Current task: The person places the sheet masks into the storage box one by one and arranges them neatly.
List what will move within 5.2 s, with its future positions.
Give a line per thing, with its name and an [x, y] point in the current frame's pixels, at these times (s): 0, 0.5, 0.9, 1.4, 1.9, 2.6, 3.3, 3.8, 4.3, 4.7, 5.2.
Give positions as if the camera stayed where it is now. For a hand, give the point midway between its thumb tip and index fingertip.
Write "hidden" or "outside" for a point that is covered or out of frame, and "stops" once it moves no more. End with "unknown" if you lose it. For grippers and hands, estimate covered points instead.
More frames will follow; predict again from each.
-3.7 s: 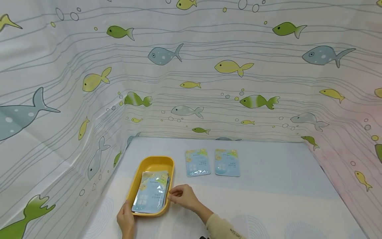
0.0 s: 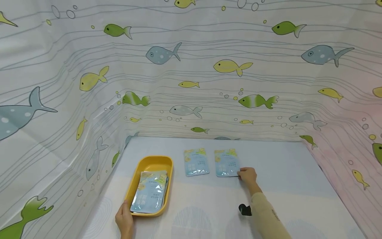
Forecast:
light blue sheet mask packet: [227, 163] [227, 163] [225, 165] [224, 163] [224, 160] [219, 156] [201, 158] [184, 164] [169, 171] [161, 177] [155, 183]
right hand: [237, 173] [236, 174] [233, 176] [234, 173] [233, 171] [229, 168] [212, 170] [194, 174] [179, 180] [169, 186] [163, 191]

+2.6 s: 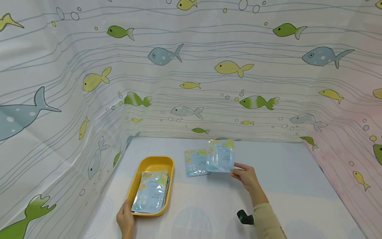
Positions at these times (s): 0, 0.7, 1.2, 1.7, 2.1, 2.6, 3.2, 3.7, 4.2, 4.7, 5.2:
light blue sheet mask packet: [220, 156] [202, 158] [185, 164] [170, 171] [162, 177] [157, 183] [152, 190] [151, 192] stops
right hand: [230, 168] [213, 170] [195, 174] [181, 180] [171, 186] [164, 191] [159, 196] [158, 199] [161, 195] [177, 182] [196, 171]

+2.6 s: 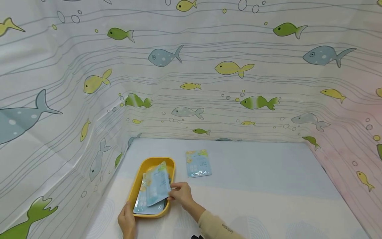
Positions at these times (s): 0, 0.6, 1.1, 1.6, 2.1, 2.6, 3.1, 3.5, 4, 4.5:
light blue sheet mask packet: [158, 185] [153, 192] [152, 193] stops
right hand: [165, 192] [160, 198] [159, 200] [162, 196] [178, 183] [197, 172] [203, 171] [204, 172] [208, 176] [208, 181]

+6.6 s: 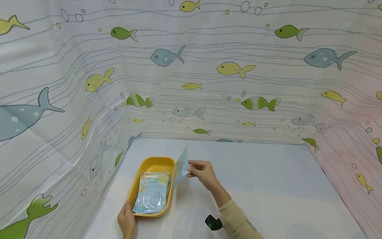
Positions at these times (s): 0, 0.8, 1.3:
light blue sheet mask packet: [181, 167] [156, 181] [154, 186]
right hand: [184, 167] [157, 179] [158, 185]

